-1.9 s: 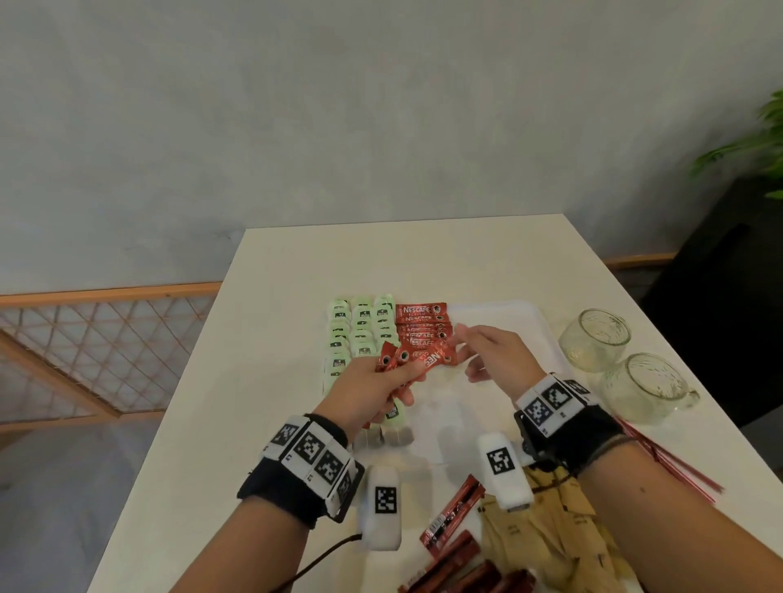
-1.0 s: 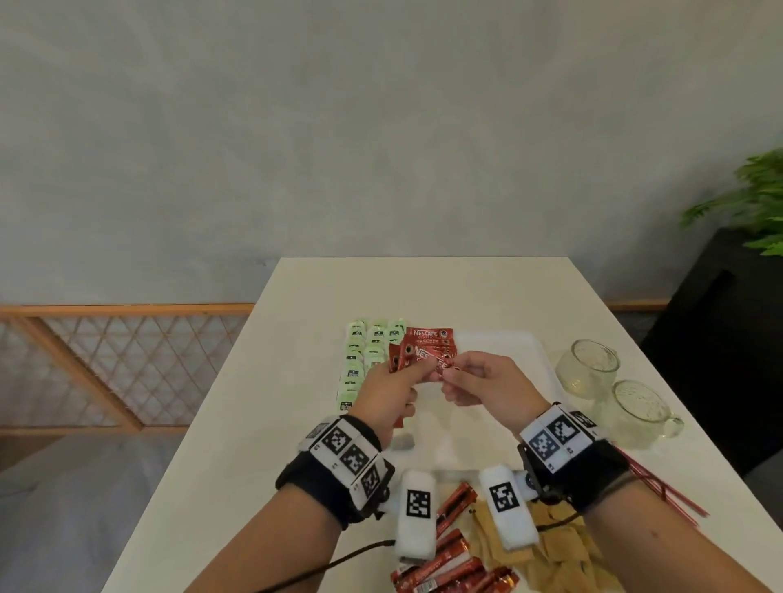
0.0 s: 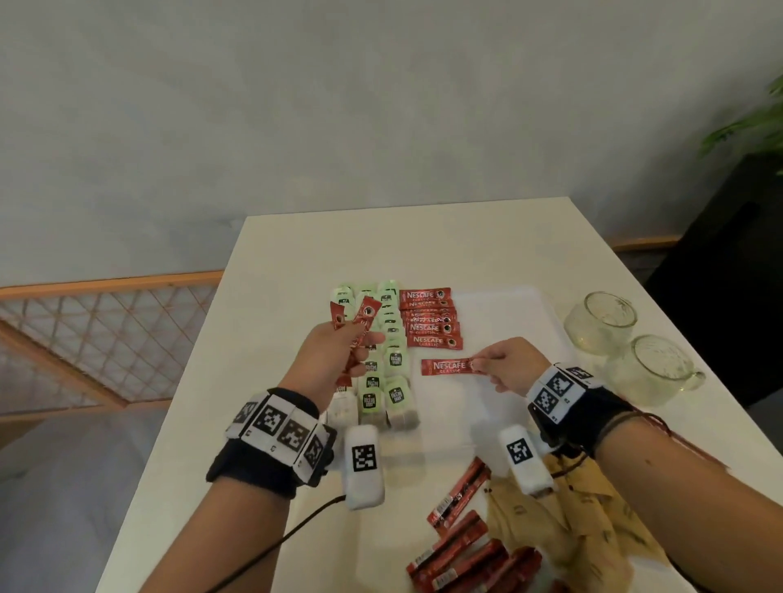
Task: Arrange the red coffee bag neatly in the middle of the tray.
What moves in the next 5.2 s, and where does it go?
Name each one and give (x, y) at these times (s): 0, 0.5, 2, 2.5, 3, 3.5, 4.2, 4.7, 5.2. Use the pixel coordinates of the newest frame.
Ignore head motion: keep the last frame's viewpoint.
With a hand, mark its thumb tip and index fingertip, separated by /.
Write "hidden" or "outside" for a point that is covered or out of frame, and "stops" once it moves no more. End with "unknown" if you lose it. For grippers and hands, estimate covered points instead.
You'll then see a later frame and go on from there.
red Nescafe coffee sachet: (449, 366) (435, 353) (437, 346) stops
red Nescafe coffee sachet: (363, 318) (377, 319) (462, 340) (455, 361) (441, 365) (437, 359) stops
red Nescafe coffee sachet: (339, 322) (347, 325) (430, 343) (392, 338) (361, 333) (374, 340) (424, 354) (431, 352) (449, 375)
left hand: (361, 325)/(373, 331) (372, 325)/(378, 326) (467, 341)/(467, 359) (387, 327)/(388, 352) (361, 331)/(380, 338) (373, 340)/(381, 333) (406, 370)/(406, 351) (403, 357)/(403, 351) (389, 342)/(390, 333)
right hand: (472, 362)/(471, 366) (453, 352)/(472, 342) (479, 344)/(481, 346) (486, 357)/(478, 356) (469, 362)/(485, 350) (458, 354)/(479, 348) (451, 344)/(450, 347) (460, 348)/(455, 348) (479, 370)/(481, 370)

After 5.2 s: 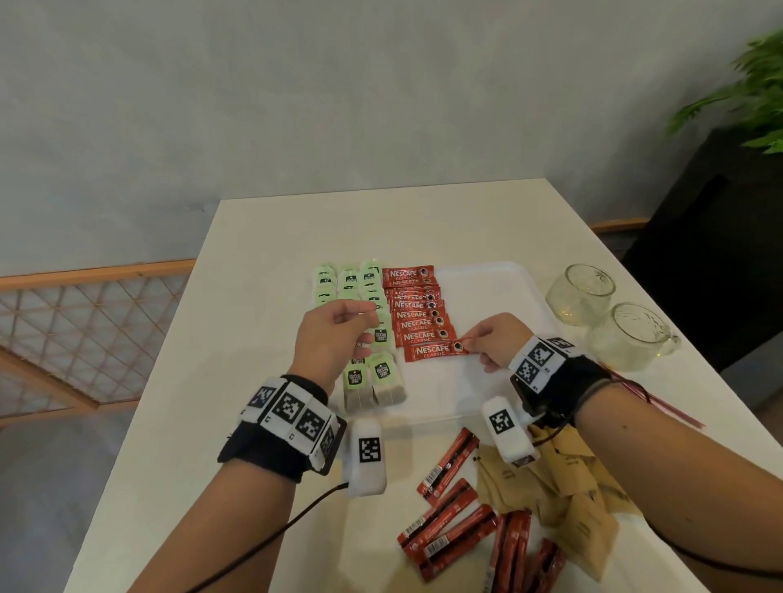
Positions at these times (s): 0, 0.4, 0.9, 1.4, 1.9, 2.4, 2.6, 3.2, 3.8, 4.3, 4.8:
red Nescafe coffee sachet: (517, 550) (517, 550) (517, 550) (517, 550) (520, 532) (492, 501) (463, 478) (432, 364) (418, 339) (420, 333) (434, 363)
red Nescafe coffee sachet: (502, 553) (502, 553) (502, 553) (502, 553) hidden hidden hidden (398, 364) (385, 337) (384, 325) (372, 322)
red Nescafe coffee sachet: (544, 567) (544, 567) (544, 567) (544, 567) (518, 587) (494, 561) (489, 522) (391, 370) (375, 340) (372, 335) (357, 376)
left hand: (373, 315)/(374, 306) (371, 314)/(373, 306) (402, 315)/(404, 307) (523, 549)/(481, 523) (510, 546)/(488, 537) (486, 520)/(469, 493) (466, 499)/(440, 496) (432, 372)/(429, 364) (413, 334)/(404, 346) (402, 331)/(394, 343) (370, 321)/(378, 325)
right hand: (464, 344)/(466, 344) (452, 339)/(465, 331) (451, 316)/(464, 312) (526, 524)/(517, 505) (546, 588)/(537, 556) (524, 570)/(525, 557) (521, 533)/(523, 522) (458, 361)/(443, 374) (419, 335)/(428, 347) (443, 323)/(439, 326) (458, 353)/(469, 355)

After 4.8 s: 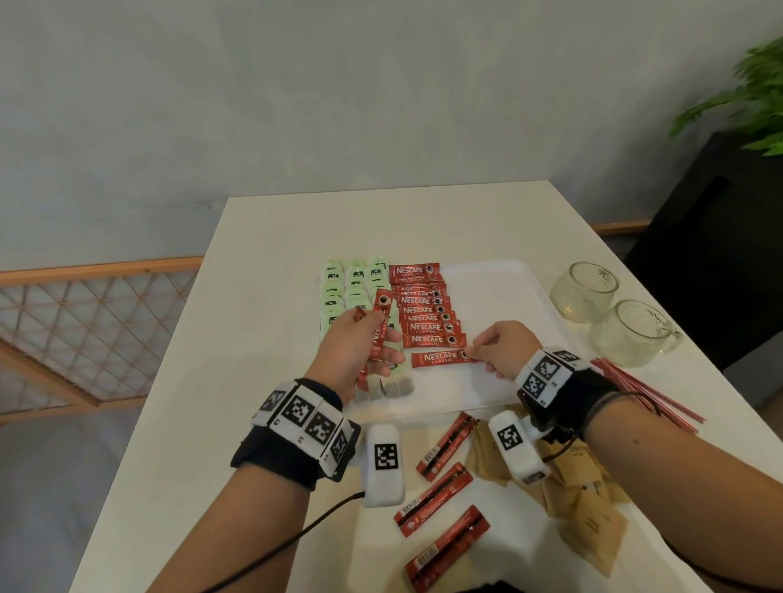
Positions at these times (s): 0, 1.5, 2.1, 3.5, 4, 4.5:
red Nescafe coffee sachet: (382, 314) (436, 336) (439, 338) (440, 361) stops
red Nescafe coffee sachet: (366, 367) (374, 335) (384, 338) (428, 339) (432, 337) (459, 384)
left hand: (379, 312)/(388, 317) (408, 335)/(412, 345) (416, 333)/(417, 350) (433, 352)/(428, 325) (418, 334)/(421, 337) (397, 341)/(403, 347)
right hand: (464, 347)/(475, 349) (465, 324)/(465, 339) (471, 335)/(471, 340) (450, 323)/(456, 332) (444, 334)/(449, 335) (487, 371)/(485, 376)

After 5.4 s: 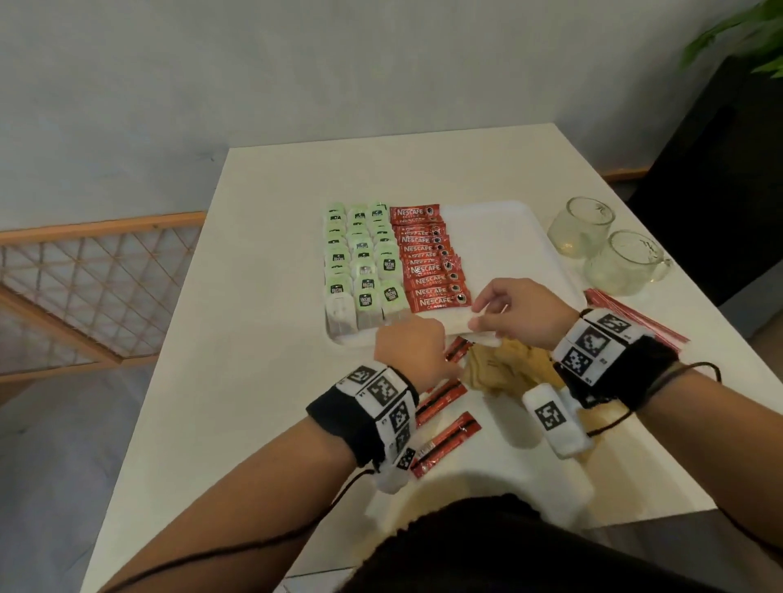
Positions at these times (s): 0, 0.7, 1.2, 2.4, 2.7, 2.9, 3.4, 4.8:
red Nescafe coffee sachet: (445, 444) (443, 454) (461, 431) (443, 276) (443, 275) (441, 279) (454, 315) (450, 313)
red Nescafe coffee sachet: (439, 402) (447, 409) hidden (410, 272) (409, 275) (401, 275) (374, 316) (455, 296)
red Nescafe coffee sachet: (456, 351) (449, 394) (458, 379) (404, 266) (408, 265) (405, 265) (375, 252) (432, 280)
left hand: (465, 360)/(438, 346) (455, 411)/(427, 389) (441, 390)/(429, 386) (433, 272)/(419, 295) (432, 276)/(424, 292) (429, 275)/(422, 289) (386, 264)/(388, 271) (449, 286)/(433, 313)
right hand: (468, 324)/(476, 311) (464, 452)/(455, 429) (480, 443)/(487, 435) (446, 269)/(455, 289) (437, 282)/(452, 288) (456, 278)/(462, 282) (475, 309)/(484, 304) (462, 287)/(465, 294)

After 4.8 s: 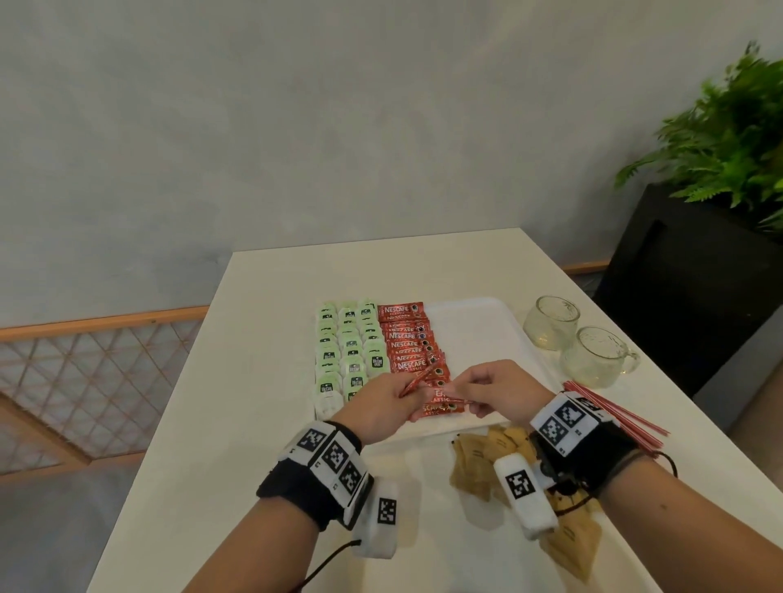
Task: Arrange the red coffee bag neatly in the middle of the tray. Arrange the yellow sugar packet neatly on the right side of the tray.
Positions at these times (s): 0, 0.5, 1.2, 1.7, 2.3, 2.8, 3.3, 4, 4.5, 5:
red Nescafe coffee sachet: (438, 395) (442, 419) stops
red Nescafe coffee sachet: (415, 381) (379, 355) (399, 369) (417, 380) (436, 410) (437, 425) stops
yellow-brown sugar packet: hidden hidden hidden hidden hidden hidden hidden (509, 462) (513, 463) (490, 398)
yellow-brown sugar packet: hidden hidden hidden hidden hidden hidden hidden hidden (487, 458) (449, 399)
left hand: (432, 386)/(417, 413) (370, 350)/(372, 362) (393, 378)/(391, 386) (427, 395)/(407, 367) (413, 411)/(406, 402) (428, 413)/(425, 410) (426, 408)/(419, 408) (491, 471)/(459, 463) (506, 471)/(466, 457) (454, 408)/(460, 392)
right hand: (444, 387)/(447, 393) (460, 407)/(463, 410) (449, 392)/(468, 392) (437, 379)/(434, 373) (450, 403)/(450, 401) (452, 421)/(464, 409) (477, 386)/(491, 385) (514, 491)/(498, 428) (512, 489)/(509, 448) (485, 391)/(486, 392)

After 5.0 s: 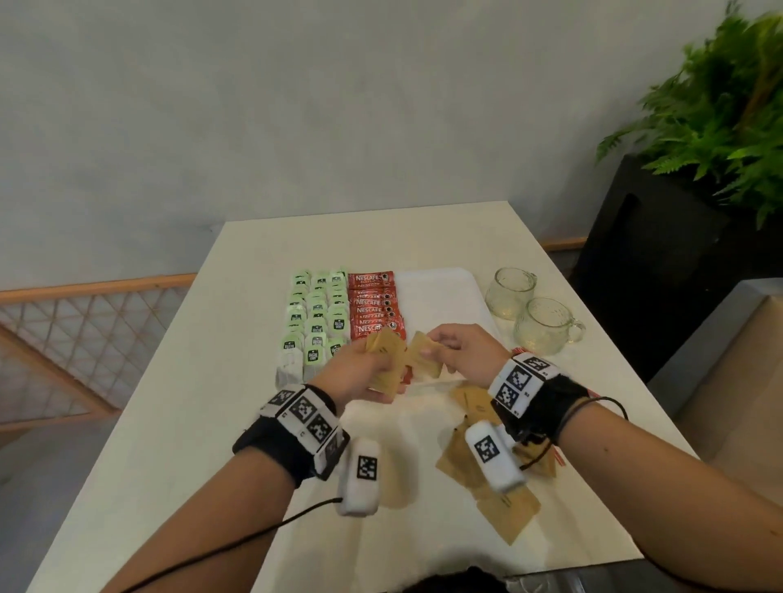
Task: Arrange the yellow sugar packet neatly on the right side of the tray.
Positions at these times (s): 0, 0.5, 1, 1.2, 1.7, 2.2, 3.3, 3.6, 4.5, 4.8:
yellow-brown sugar packet: (425, 355) (399, 302) (416, 277) (419, 290) (407, 287) hidden hidden (402, 280) stops
yellow-brown sugar packet: (388, 355) (369, 289) (345, 256) (340, 257) (340, 267) (372, 286) (404, 266) (418, 254) (423, 282) (420, 278)
yellow-brown sugar packet: (384, 375) (373, 316) (356, 280) (350, 278) (348, 280) (367, 299) (377, 260) (370, 259) (357, 275) (376, 274)
yellow-brown sugar packet: (374, 346) (358, 289) (350, 288) (348, 287) (342, 286) (361, 306) (368, 257) (362, 251) (350, 267) (365, 273)
left hand: (391, 362)/(398, 349) (383, 300)/(384, 294) (361, 262)/(360, 261) (355, 260)/(356, 260) (338, 262)/(355, 263) (365, 283)/(378, 286) (399, 264)/(393, 264) (378, 257)/(383, 254) (362, 278)/(366, 270) (383, 282)/(386, 275)
right hand: (422, 349)/(424, 350) (394, 294)/(400, 310) (419, 276)/(422, 281) (421, 287)/(427, 295) (408, 284)/(418, 290) (386, 269)/(386, 273) (412, 275)/(415, 287) (429, 256)/(427, 264) (429, 281)/(442, 286) (400, 263)/(402, 270)

